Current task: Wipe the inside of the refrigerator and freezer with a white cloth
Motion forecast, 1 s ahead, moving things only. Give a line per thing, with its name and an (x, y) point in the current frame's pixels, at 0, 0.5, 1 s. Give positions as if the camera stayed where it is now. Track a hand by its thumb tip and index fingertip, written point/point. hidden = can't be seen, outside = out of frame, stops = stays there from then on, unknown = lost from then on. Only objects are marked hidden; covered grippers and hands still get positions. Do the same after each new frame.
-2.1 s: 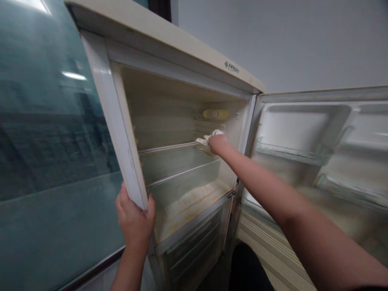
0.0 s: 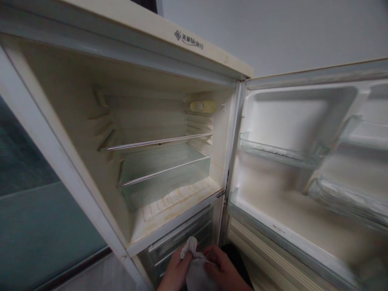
left hand: (193, 250)/(198, 253) (175, 254)/(180, 243) (199, 279)/(201, 252)
right hand: (204, 270)/(203, 261) (208, 247)/(208, 254) (201, 263)/(199, 265)

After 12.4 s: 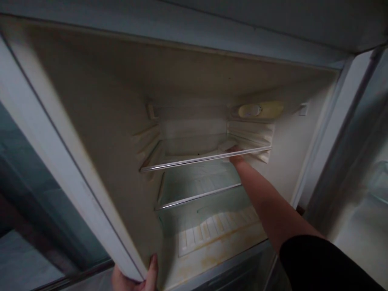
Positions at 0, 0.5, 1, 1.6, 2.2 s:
white cloth: hidden hidden (242, 163) (287, 149) (277, 152)
left hand: (156, 256)/(139, 249) (156, 256)/(138, 251) (157, 255)/(136, 239) (161, 255)/(134, 234) (160, 256)/(133, 236)

